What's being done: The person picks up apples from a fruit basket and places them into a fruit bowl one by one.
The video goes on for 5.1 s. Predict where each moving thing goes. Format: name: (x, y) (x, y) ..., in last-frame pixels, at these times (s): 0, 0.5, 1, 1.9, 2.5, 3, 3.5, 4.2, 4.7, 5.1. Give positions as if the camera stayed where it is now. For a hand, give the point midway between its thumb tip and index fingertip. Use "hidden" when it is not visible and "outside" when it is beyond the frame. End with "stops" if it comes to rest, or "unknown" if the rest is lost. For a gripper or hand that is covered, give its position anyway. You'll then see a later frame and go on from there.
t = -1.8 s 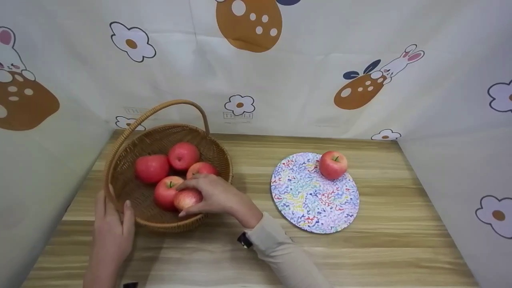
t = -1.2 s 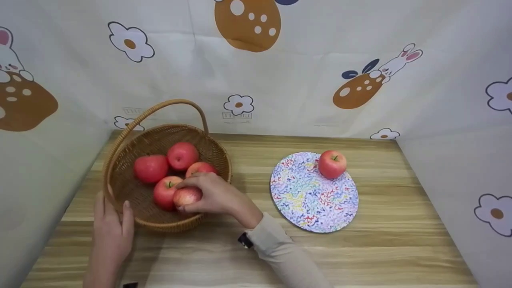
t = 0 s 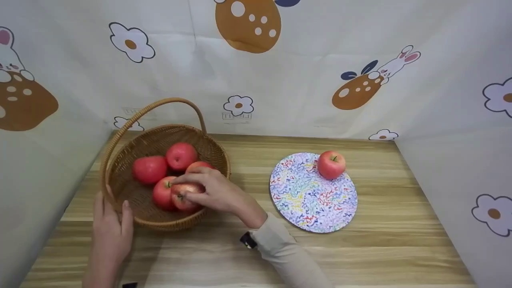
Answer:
red apple: (186, 195) (190, 191) (196, 184) (209, 179) (222, 175) (230, 173) (238, 173) (252, 171) (259, 170) (270, 167)
right hand: (174, 191) (181, 189) (182, 193) (197, 182) (210, 176) (218, 176) (227, 175) (241, 173) (250, 172) (262, 167)

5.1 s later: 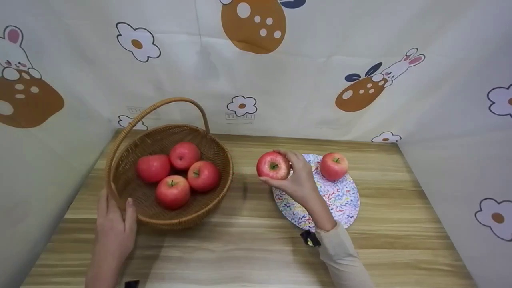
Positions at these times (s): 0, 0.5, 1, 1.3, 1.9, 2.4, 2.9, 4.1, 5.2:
red apple: (273, 167) (284, 164) (293, 161) (299, 159) (307, 157) (311, 156) (311, 155) (302, 157) (302, 158)
right hand: (265, 167) (276, 165) (286, 161) (292, 160) (300, 157) (305, 155) (305, 153) (296, 154) (297, 156)

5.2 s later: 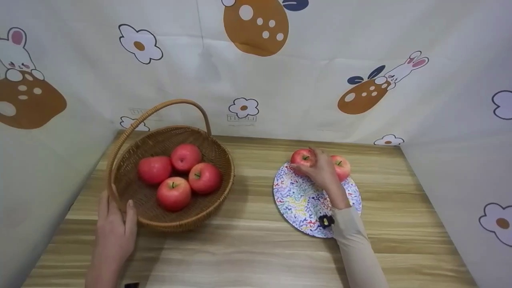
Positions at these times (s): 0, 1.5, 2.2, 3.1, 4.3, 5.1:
right hand: (299, 158) (297, 155) (276, 162) (246, 168) (218, 168) (201, 170)

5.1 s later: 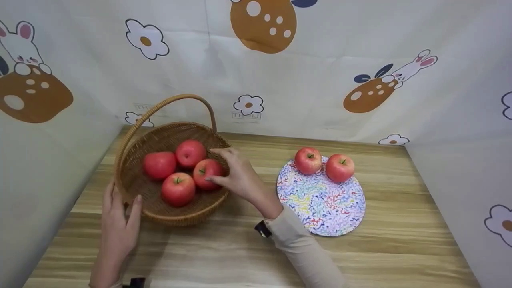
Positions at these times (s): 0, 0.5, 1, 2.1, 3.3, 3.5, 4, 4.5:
red apple: (209, 174) (209, 174) (208, 174) (208, 175) (207, 173) (206, 172) (203, 169) (199, 164)
right hand: (205, 166) (199, 167) (198, 166) (197, 176) (198, 174) (197, 174) (194, 169) (191, 165)

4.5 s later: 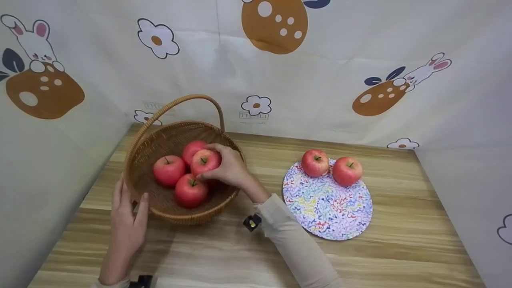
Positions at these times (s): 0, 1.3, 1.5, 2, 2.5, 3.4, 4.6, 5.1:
red apple: (206, 164) (207, 160) (208, 160) (210, 162) (212, 164) (219, 167) (233, 169) (242, 170)
right hand: (198, 164) (199, 161) (199, 160) (200, 162) (203, 164) (210, 166) (226, 167) (234, 169)

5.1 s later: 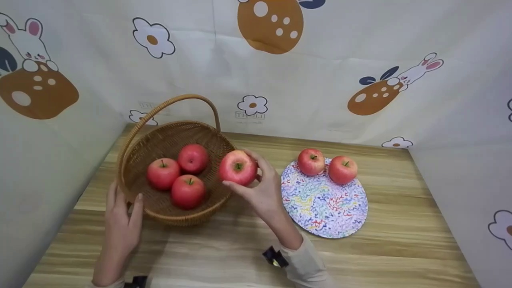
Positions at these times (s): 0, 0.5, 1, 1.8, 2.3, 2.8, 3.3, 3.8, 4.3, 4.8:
red apple: (238, 169) (246, 169) (256, 171) (266, 171) (271, 170) (276, 170) (281, 169) (286, 170) (289, 170) (293, 171)
right hand: (230, 168) (240, 168) (251, 170) (262, 171) (266, 171) (270, 169) (277, 168) (281, 168) (285, 169) (290, 170)

